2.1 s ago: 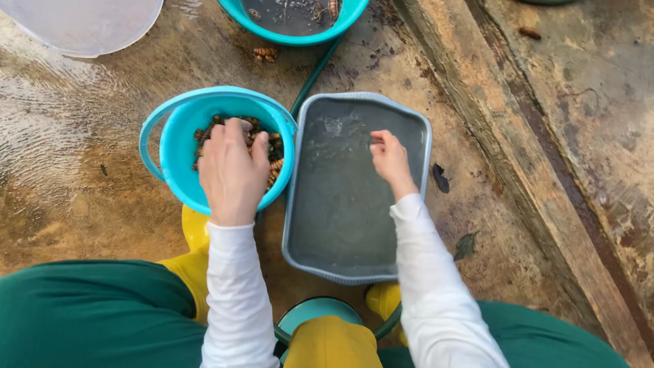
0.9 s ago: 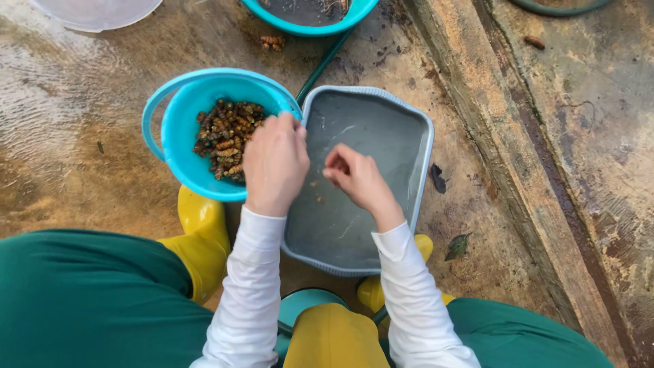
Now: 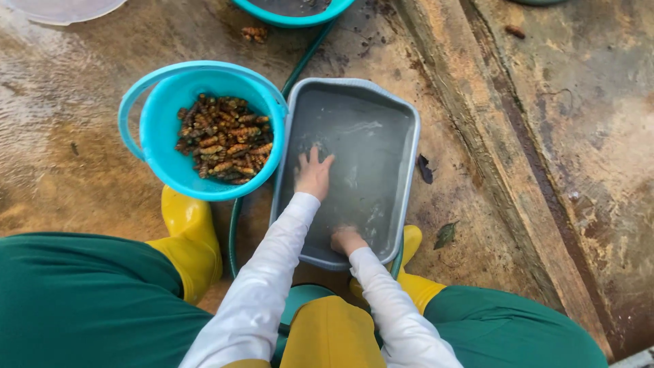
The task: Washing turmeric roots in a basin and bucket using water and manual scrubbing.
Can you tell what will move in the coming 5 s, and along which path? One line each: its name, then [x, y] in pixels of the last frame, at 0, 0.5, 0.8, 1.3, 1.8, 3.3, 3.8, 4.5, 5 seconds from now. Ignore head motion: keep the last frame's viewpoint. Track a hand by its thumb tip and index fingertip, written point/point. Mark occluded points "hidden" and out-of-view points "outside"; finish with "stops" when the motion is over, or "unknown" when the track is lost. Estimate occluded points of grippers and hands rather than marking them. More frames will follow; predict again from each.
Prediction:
left hand: [324, 170]/[331, 157] [320, 194]/[321, 195] [307, 150]/[294, 146] [237, 111]/[212, 90] [323, 139]/[311, 128] [250, 114]/[230, 96] [273, 122]/[264, 115] [314, 142]/[306, 133] [250, 112]/[245, 113]
right hand: [337, 242]/[338, 238] [354, 212]/[351, 207] [355, 169]/[357, 161] [307, 141]/[301, 131] [327, 214]/[329, 196] [305, 221]/[305, 196] [326, 208]/[324, 203] [293, 228]/[294, 221] [275, 159]/[271, 146]

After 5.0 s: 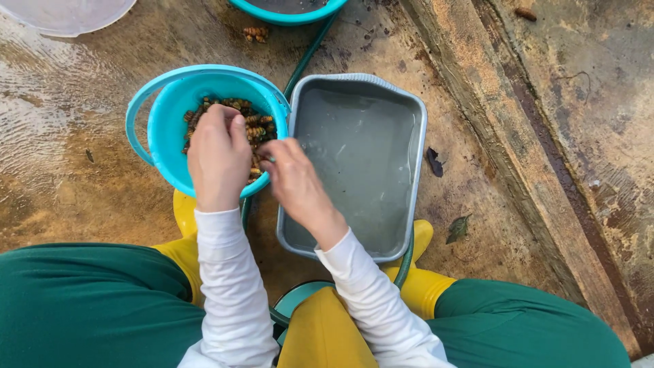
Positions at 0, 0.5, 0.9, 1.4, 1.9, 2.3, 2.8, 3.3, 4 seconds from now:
left hand: [238, 117]/[234, 118] [298, 130]/[293, 124] [320, 167]/[317, 161] [311, 180]/[306, 171] [308, 182]/[307, 176] [307, 188]/[306, 187] [330, 189]/[330, 167] [364, 200]/[366, 194] [343, 184]/[341, 170]
right hand: [269, 165]/[264, 151] [365, 141]/[360, 122] [360, 174]/[350, 152] [358, 161]/[354, 139] [336, 166]/[334, 147] [306, 168]/[304, 165] [377, 165]/[376, 148] [366, 198]/[365, 196] [359, 173]/[364, 165]

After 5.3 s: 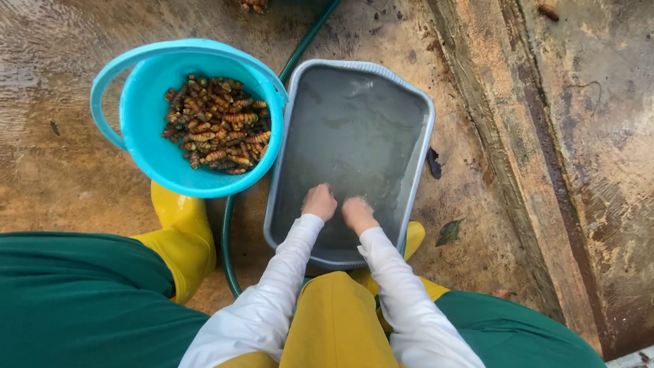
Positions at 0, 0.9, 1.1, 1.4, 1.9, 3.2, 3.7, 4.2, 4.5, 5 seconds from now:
gray rectangular basin: [349, 164] [349, 164] [349, 164] [349, 164] [349, 164] [349, 164] [349, 164] [349, 164] [364, 161] [367, 166]
left hand: [330, 195]/[329, 192] [330, 184]/[335, 173] [329, 192]/[330, 182] [335, 202]/[332, 195] [226, 124]/[227, 126] [291, 155]/[285, 157] [271, 133]/[268, 138] [296, 161]/[290, 165] [297, 196]/[288, 194] [278, 194]/[261, 179]
right hand: [349, 208]/[350, 202] [367, 206]/[362, 203] [365, 207]/[362, 206] [387, 193]/[380, 189] [278, 159]/[274, 155] [305, 179]/[301, 163] [303, 181]/[305, 176] [377, 171]/[384, 151] [404, 197]/[413, 196] [409, 197]/[420, 195]

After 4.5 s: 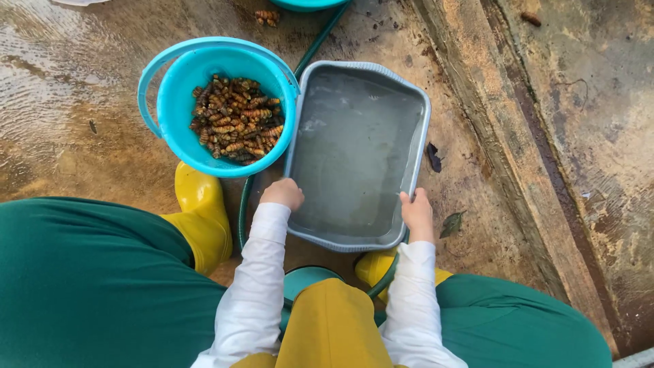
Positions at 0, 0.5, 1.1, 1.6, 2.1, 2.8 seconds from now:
gray rectangular basin: [356, 156] [359, 162] [359, 188] [363, 208] stops
left hand: [297, 192]/[290, 191] [281, 191]/[266, 179] [276, 195]/[263, 186] [276, 195]/[261, 182] [280, 192]/[266, 187] [280, 201]/[273, 197]
right hand: [400, 196]/[409, 195] [403, 194]/[414, 193] [407, 211]/[414, 215] [415, 227]/[420, 233] [428, 228]/[426, 234] [437, 230]/[432, 223]

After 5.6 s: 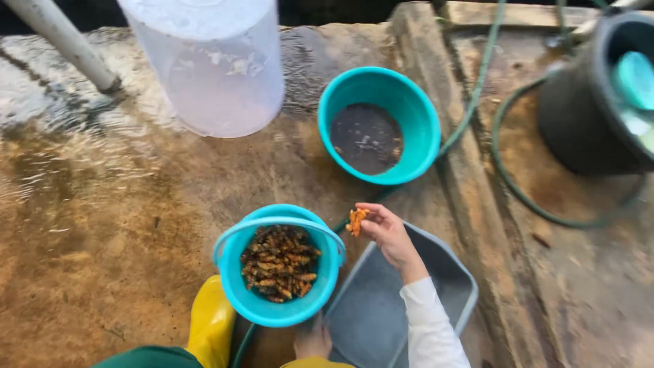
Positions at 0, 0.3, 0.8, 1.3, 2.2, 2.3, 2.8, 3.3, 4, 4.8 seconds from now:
gray rectangular basin: [393, 302] [393, 302] [393, 302] [393, 302] [393, 302] [393, 302] [410, 292] [446, 343] outside [420, 340]
knobby turmeric root cluster: [357, 220] [438, 346] outside outside [313, 305] [290, 295] hidden hidden hidden hidden
left hand: [326, 343]/[316, 327] [342, 343]/[328, 321] outside outside [330, 323]/[318, 301] [331, 324]/[309, 301] outside outside outside outside
right hand: [362, 225]/[358, 207] [424, 321]/[424, 297] outside outside outside outside outside outside [457, 353]/[463, 353] outside

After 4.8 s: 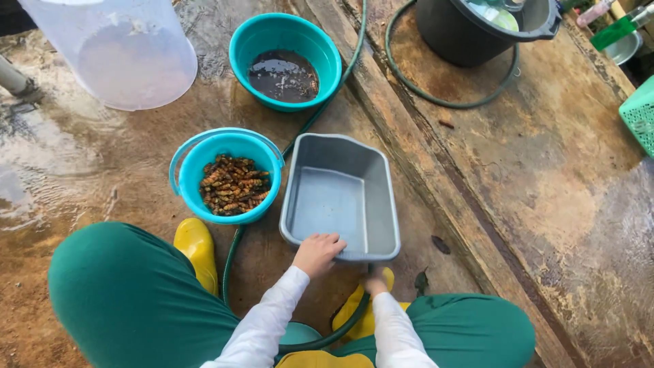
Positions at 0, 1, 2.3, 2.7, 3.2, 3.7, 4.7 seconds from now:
gray rectangular basin: [340, 197] [330, 199] [373, 203] [372, 197] [346, 199] [342, 211] [342, 211]
turquoise bucket with handle: [230, 178] [230, 178] [230, 178] [230, 178] [230, 178] [230, 178] [284, 185]
green garden hose: [312, 120] [307, 122] [303, 131] [302, 129] [302, 126] [307, 127] [323, 122]
left hand: [331, 262]/[339, 250] [313, 246]/[310, 244] [346, 239]/[336, 213] [339, 234]/[329, 210] [347, 243]/[338, 221] [350, 258]/[338, 243] [265, 178]/[257, 168]
right hand: [366, 272]/[379, 265] [365, 255]/[364, 246] [388, 163]/[399, 152] [357, 152]/[367, 139] [380, 258]/[390, 250] [363, 239]/[359, 232] [352, 258]/[358, 253]

